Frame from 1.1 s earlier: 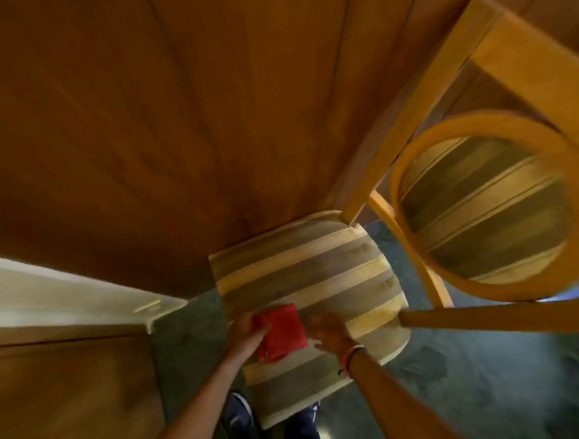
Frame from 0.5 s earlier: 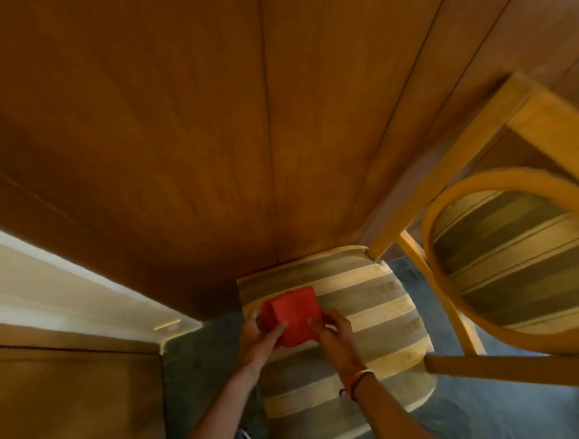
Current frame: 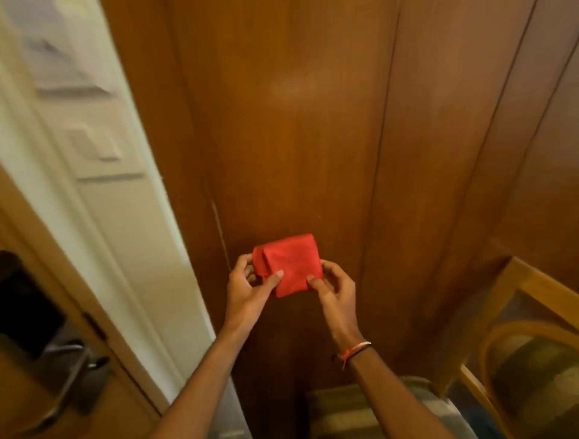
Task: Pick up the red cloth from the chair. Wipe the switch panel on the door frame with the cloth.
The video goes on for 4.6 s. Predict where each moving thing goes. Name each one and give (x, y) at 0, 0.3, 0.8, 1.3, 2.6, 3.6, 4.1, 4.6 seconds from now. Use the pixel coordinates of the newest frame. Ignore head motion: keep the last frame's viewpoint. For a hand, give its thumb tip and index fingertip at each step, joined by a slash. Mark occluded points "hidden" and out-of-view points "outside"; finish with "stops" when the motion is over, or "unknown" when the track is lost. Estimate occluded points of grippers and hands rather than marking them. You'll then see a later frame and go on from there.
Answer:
red cloth: (289, 263) (178, 180) (43, 66) (35, 43) (84, 102) (78, 104) (91, 115) (266, 154)
left hand: (283, 275)/(268, 258) (170, 193)/(108, 169) (62, 86)/(25, 62) (90, 86)/(38, 31) (133, 140)/(103, 93) (98, 127)/(71, 87) (75, 117)/(17, 78) (252, 145)/(235, 127)
right hand: (311, 281)/(313, 267) (211, 194)/(215, 171) (70, 71)/(96, 67) (156, 87)/(159, 29) (157, 85)/(159, 22) (153, 84)/(159, 26) (128, 114)/(137, 109) (300, 144)/(304, 139)

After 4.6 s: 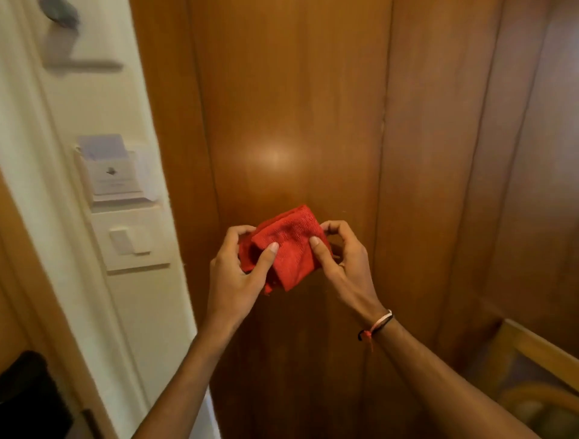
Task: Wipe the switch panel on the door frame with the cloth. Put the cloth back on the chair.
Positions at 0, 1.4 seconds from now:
red cloth: (286, 247) outside
left hand: (276, 243)/(260, 226) outside
right hand: (314, 237)/(316, 231) outside

